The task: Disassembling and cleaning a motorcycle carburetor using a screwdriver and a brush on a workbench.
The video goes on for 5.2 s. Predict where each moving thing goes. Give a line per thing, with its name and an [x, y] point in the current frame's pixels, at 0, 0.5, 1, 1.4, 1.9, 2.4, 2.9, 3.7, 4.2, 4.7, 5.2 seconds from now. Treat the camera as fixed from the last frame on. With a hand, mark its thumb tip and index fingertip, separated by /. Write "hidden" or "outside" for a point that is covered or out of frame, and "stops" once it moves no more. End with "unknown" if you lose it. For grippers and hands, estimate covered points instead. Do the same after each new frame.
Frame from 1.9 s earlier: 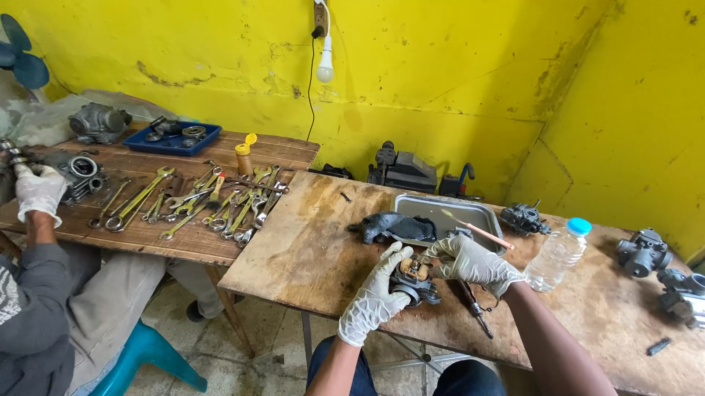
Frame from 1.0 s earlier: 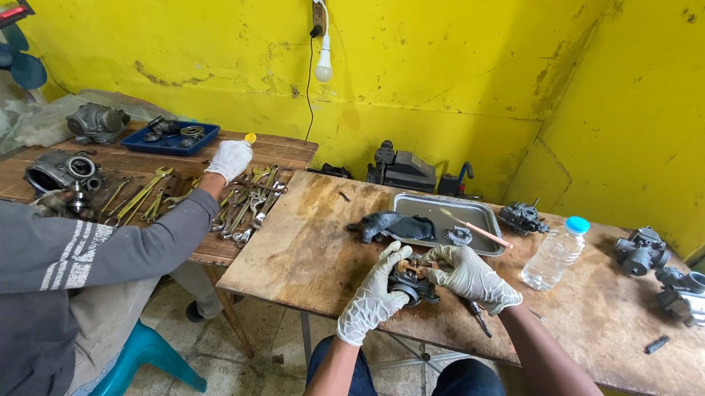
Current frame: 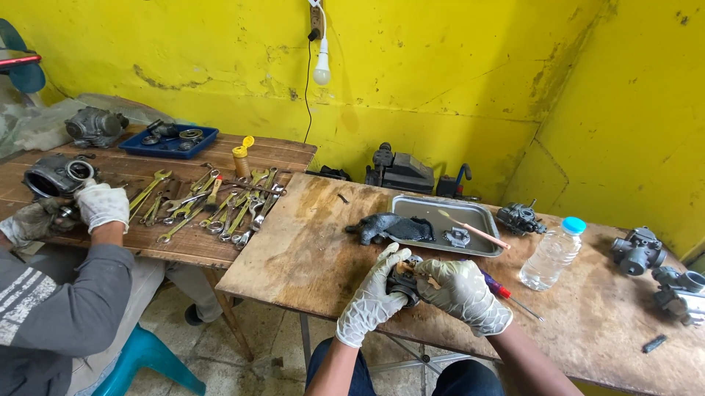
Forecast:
grey metal carburetor body: [403, 286] [403, 286] [402, 285] [400, 282] [409, 278] [419, 284] [421, 286] [387, 278] [361, 263] [360, 262] [361, 271]
tan carburetor float: [415, 273] [415, 272] [405, 267] [404, 266] [442, 237] [466, 230] [468, 220] [484, 221] [487, 222] [483, 226] [445, 208]
thin metal pin: hidden hidden hidden hidden hidden hidden [485, 222] [501, 228] [503, 231] [501, 233] [459, 253]
left hand: [409, 293]/[409, 251] [411, 293]/[409, 252] [409, 293]/[407, 252] [413, 293]/[405, 251] [412, 298]/[396, 245] [426, 312]/[409, 259] [424, 307]/[412, 262] [378, 268]/[370, 256] [376, 280]/[341, 252] [374, 277]/[336, 252] [366, 276]/[338, 257]
right hand: [421, 278]/[414, 269] [425, 277]/[422, 267] [420, 279]/[412, 266] [410, 273]/[421, 273] [448, 238]/[446, 236] [481, 234]/[476, 231] [485, 226]/[480, 223] [491, 228]/[494, 223] [501, 231]/[498, 225] [502, 234]/[495, 229] [452, 212]/[446, 206]

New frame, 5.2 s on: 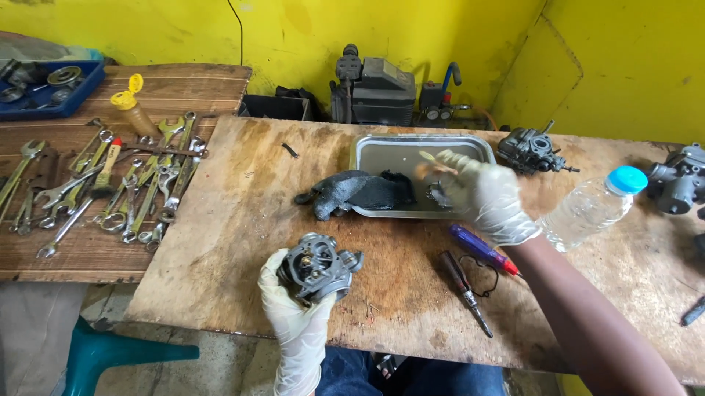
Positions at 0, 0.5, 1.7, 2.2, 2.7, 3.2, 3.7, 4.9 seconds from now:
grey metal carburetor body: [318, 268] [331, 272] [341, 274] [341, 273] [339, 273] [337, 273] [342, 275] [340, 268]
tan carburetor float: [427, 171] [401, 167] stops
thin metal pin: [450, 234] [385, 280] hidden [451, 174] [452, 217] [430, 241] [431, 246] [388, 262]
left hand: [326, 275]/[284, 254] [290, 260]/[294, 257] [366, 290]/[305, 260] [364, 293]/[306, 258] [356, 287]/[305, 258] [357, 294]/[302, 258] [369, 295]/[306, 260] [355, 301]/[296, 243]
right hand: [439, 170]/[429, 161] [384, 270]/[371, 268] [397, 233]/[392, 227] [448, 179]/[451, 180] [457, 215]/[443, 201] [430, 248]/[419, 233] [427, 250]/[418, 235] [383, 272]/[377, 258]

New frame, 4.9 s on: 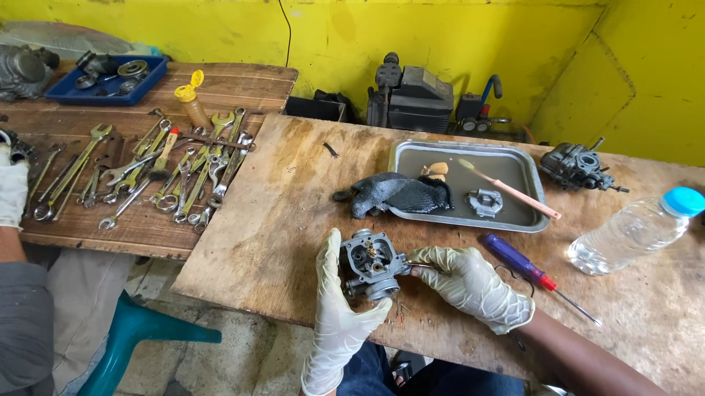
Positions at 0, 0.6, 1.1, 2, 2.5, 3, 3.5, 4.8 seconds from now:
grey metal carburetor body: [372, 264] [375, 263] [374, 262] [377, 263] [375, 265] [397, 257] [420, 259] [432, 258]
purple and red handled screwdriver: [540, 278] [540, 278] [540, 278] [546, 277] [599, 305] [679, 385] [510, 319] [573, 308]
thin metal pin: [419, 264] [436, 262] hidden hidden hidden hidden hidden hidden
left hand: [384, 297]/[333, 236] [385, 297]/[340, 231] [385, 293]/[344, 232] [394, 295]/[343, 233] [384, 289]/[357, 225] [408, 288]/[384, 201] [439, 293]/[404, 198] [440, 295]/[413, 200]
right hand: [413, 273]/[407, 259] [438, 268]/[423, 256] [493, 260]/[496, 257] [518, 263]/[519, 255] [533, 264]/[523, 241] [542, 235]/[584, 153] [476, 206]/[528, 148] [514, 201]/[597, 163]

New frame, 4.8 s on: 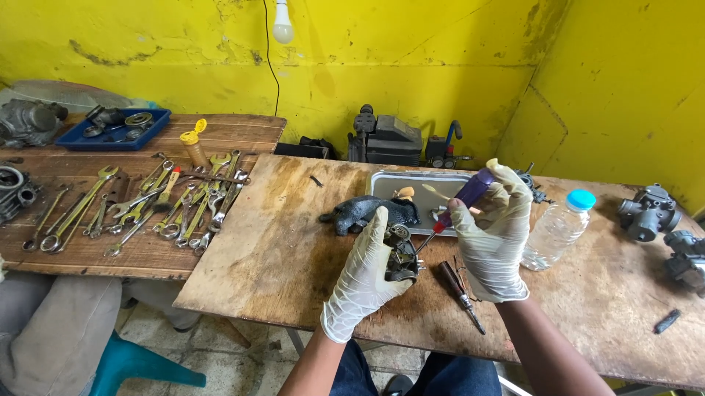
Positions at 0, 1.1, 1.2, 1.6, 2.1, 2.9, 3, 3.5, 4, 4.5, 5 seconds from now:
purple and red handled screwdriver: [448, 218] [447, 226] [445, 223] [447, 230] [445, 225] [455, 176] [459, 182] [438, 213] [439, 222] [440, 226] [445, 226]
left hand: [410, 287]/[382, 207] [415, 285]/[379, 212] [412, 286]/[378, 211] [415, 286]/[378, 214] [409, 274]/[378, 210] [407, 260]/[388, 214] [405, 260]/[389, 218] [407, 268]/[381, 221] [408, 274]/[385, 211] [416, 284]/[394, 191] [409, 287]/[373, 203]
right hand: [450, 197]/[499, 166] [494, 179]/[478, 181] [492, 169]/[468, 176] [460, 180]/[489, 169] [479, 177]/[462, 191] [478, 152]/[459, 176] [480, 152]/[458, 176] [467, 177]/[488, 157] [457, 191]/[476, 167] [453, 203]/[469, 181] [457, 198]/[485, 175]

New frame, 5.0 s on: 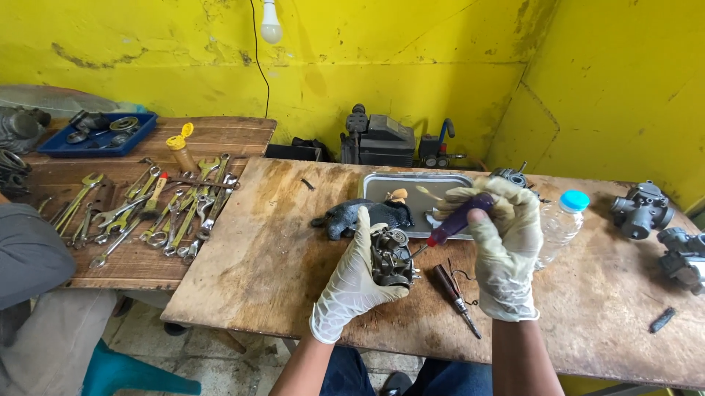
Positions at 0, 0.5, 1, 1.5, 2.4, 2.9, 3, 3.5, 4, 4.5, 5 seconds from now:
purple and red handled screwdriver: [441, 233] [437, 231] [439, 230] [438, 231] [435, 234] [432, 234] [431, 234] [420, 250] [415, 242] [410, 247] [420, 235]
left hand: [405, 293]/[366, 207] [402, 291]/[354, 211] [401, 294]/[356, 212] [406, 292]/[356, 211] [407, 294]/[358, 211] [408, 295]/[358, 213] [408, 295]/[359, 213] [401, 294]/[356, 215] [403, 297]/[357, 216] [407, 302]/[364, 218] [403, 292]/[353, 213]
right hand: [452, 204]/[481, 179] [457, 201]/[483, 177] [468, 191]/[484, 167] [467, 194]/[483, 172] [455, 202]/[487, 177] [451, 203]/[484, 179] [445, 203]/[482, 180] [470, 183]/[447, 218] [460, 191]/[448, 189] [435, 203]/[438, 197] [442, 195]/[462, 175]

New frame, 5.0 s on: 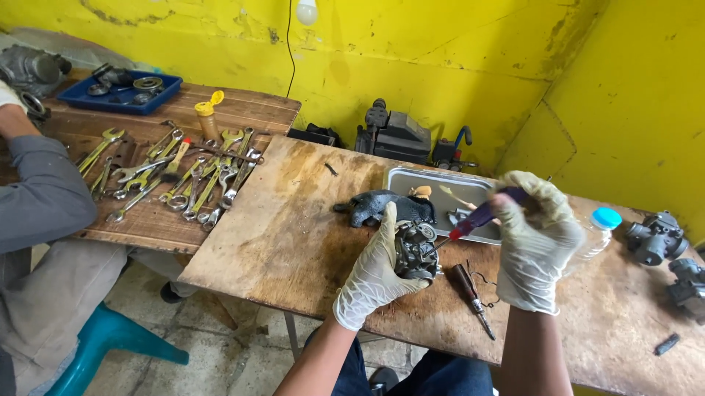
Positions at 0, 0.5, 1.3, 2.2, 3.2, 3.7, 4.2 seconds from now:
purple and red handled screwdriver: [464, 228] [458, 224] [463, 218] [462, 191] [463, 196] stops
left hand: [429, 283]/[388, 200] [427, 280]/[388, 206] [426, 279]/[387, 203] [428, 265]/[385, 199] stops
right hand: [494, 191]/[515, 174] [501, 189]/[513, 168] [506, 180]/[513, 161] [472, 149]/[484, 135] [494, 167]/[500, 142] [483, 157]/[503, 134] [484, 155]/[496, 141]

